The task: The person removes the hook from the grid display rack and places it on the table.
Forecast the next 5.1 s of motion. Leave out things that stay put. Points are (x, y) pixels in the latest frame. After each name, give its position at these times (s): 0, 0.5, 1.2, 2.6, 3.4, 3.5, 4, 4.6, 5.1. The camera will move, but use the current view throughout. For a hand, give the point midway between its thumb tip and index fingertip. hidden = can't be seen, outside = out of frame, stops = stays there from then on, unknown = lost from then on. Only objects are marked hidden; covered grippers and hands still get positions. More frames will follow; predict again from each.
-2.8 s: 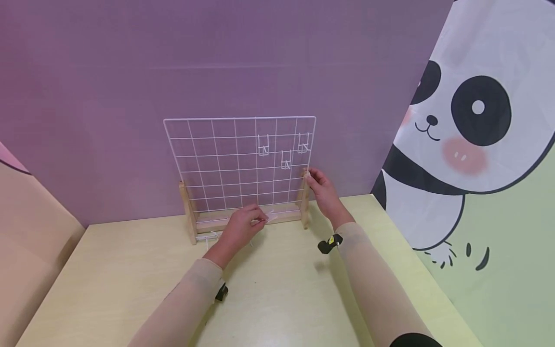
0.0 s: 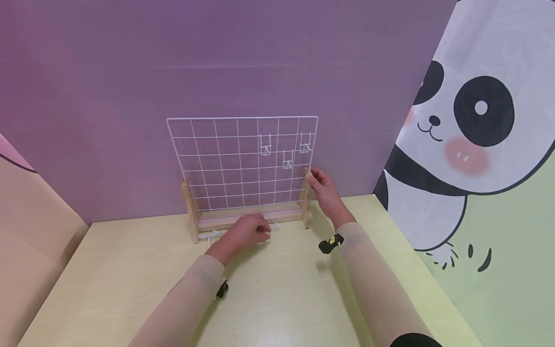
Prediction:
white wire hook: (265, 147) (265, 147) (265, 147) (266, 145) (267, 142) (266, 141) (268, 146) (268, 162) (269, 175)
left hand: (262, 233) (261, 214) (260, 178) (264, 153) (263, 145) (263, 145) (262, 150) (261, 167) (261, 179)

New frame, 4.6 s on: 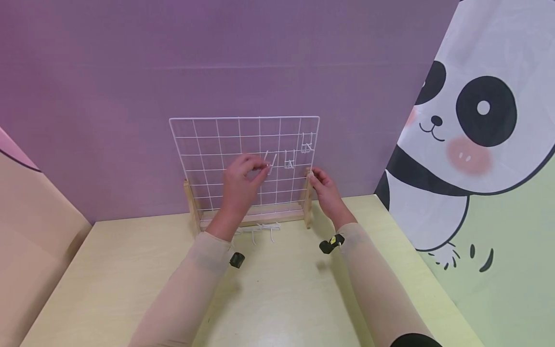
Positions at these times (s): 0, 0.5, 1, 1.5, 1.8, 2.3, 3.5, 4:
white wire hook: (270, 162) (271, 174) (279, 190) (285, 201) (289, 206) (292, 215) (296, 224) (295, 225)
left hand: (263, 167) (262, 179) (271, 194) (277, 202) (282, 208) (285, 216) (285, 223) (287, 229)

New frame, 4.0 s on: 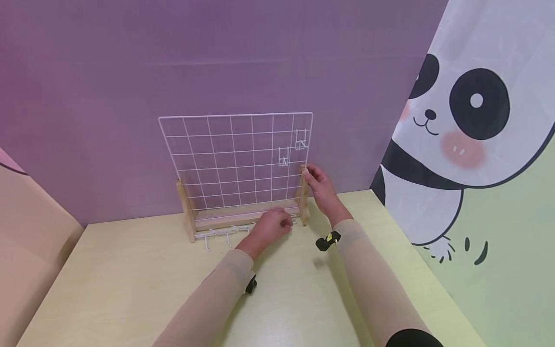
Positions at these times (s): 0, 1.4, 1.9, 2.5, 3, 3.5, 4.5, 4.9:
white wire hook: (283, 158) (283, 158) (283, 158) (285, 158) (282, 156) (279, 150) (252, 178) (241, 194)
left hand: (283, 227) (281, 196) (279, 167) (281, 166) (278, 162) (274, 157) (243, 187) (231, 201)

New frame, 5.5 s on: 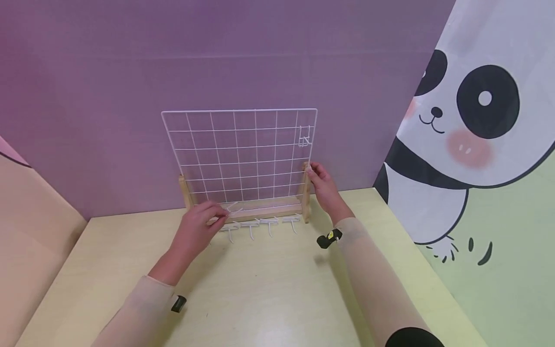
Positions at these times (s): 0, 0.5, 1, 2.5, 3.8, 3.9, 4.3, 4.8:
white wire hook: (232, 209) (220, 221) (218, 228) (221, 236) (216, 237) stops
left hand: (221, 216) (211, 226) (209, 234) (212, 243) (212, 237) (214, 236) (228, 222) (255, 200)

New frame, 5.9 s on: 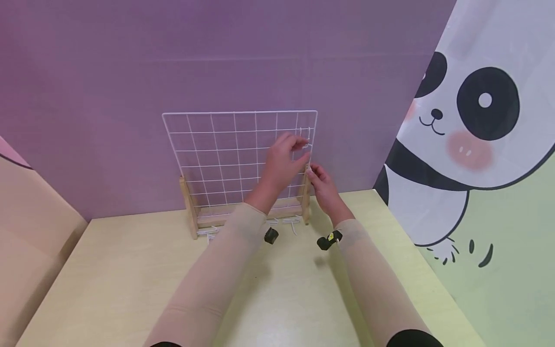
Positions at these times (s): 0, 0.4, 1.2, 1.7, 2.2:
left hand: (300, 149) (302, 148) (300, 138) (300, 133) (296, 146)

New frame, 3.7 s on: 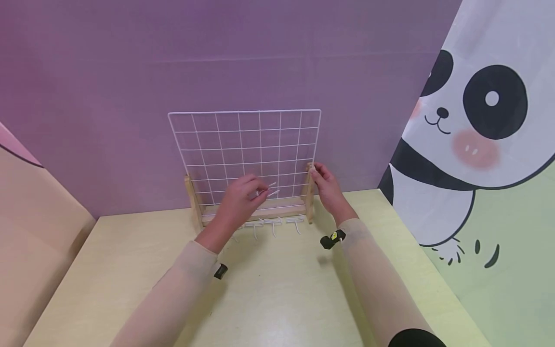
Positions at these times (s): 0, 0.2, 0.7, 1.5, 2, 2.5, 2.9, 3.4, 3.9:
white wire hook: (268, 190) (265, 194) (258, 203) (248, 214) (246, 223) (248, 230) stops
left hand: (262, 191) (258, 195) (250, 202) (240, 217) (238, 225) (239, 231) (240, 234) (239, 238) (237, 238)

